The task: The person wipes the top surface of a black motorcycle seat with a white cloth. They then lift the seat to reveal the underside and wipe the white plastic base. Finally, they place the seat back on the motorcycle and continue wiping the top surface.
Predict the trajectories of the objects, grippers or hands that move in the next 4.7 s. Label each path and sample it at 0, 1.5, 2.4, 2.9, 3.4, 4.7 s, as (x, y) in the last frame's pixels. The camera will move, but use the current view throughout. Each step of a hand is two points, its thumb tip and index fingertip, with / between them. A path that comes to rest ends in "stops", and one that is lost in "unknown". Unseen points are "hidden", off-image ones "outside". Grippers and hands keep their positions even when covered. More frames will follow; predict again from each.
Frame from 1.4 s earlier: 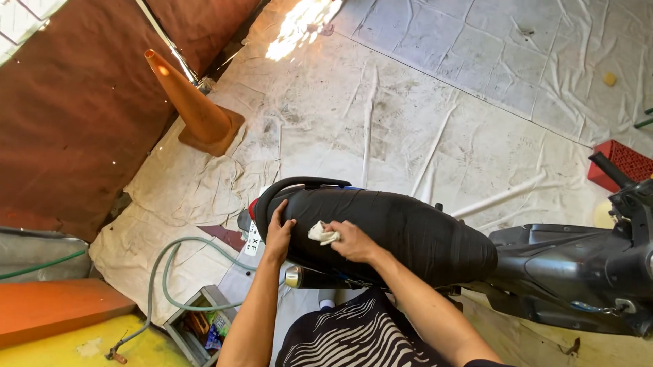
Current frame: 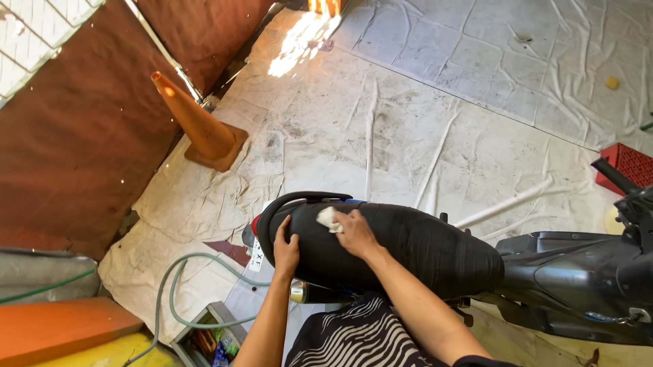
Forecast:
white cloth: (329, 219) (403, 256) (450, 235) (395, 231) (346, 217) (422, 223)
left hand: (295, 235)/(289, 212) (351, 242)/(334, 218) (352, 243)/(332, 220) (351, 246)/(332, 222) (351, 244)/(334, 220) (357, 243)/(343, 218)
right hand: (341, 231)/(336, 222) (409, 269)/(407, 258) (443, 240)/(450, 230) (398, 241)/(399, 231) (354, 228)/(349, 215) (424, 233)/(425, 221)

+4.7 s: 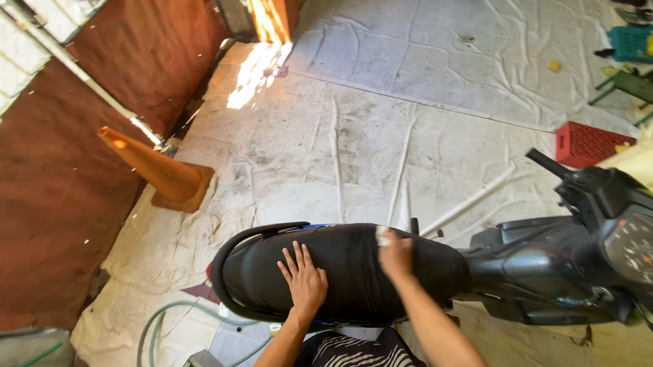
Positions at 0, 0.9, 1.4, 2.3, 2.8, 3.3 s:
white cloth: (384, 236) (383, 269) (376, 265) (410, 252) (329, 234) (355, 217)
left hand: (321, 270)/(303, 247) (354, 277)/(339, 247) (345, 266)/(331, 243) (275, 256)/(249, 244) (272, 266)/(249, 245) (269, 270)/(248, 247)
right hand: (387, 246)/(387, 234) (395, 278)/(390, 270) (389, 277)/(383, 265) (411, 250)/(413, 240) (338, 249)/(338, 243) (349, 214)/(355, 205)

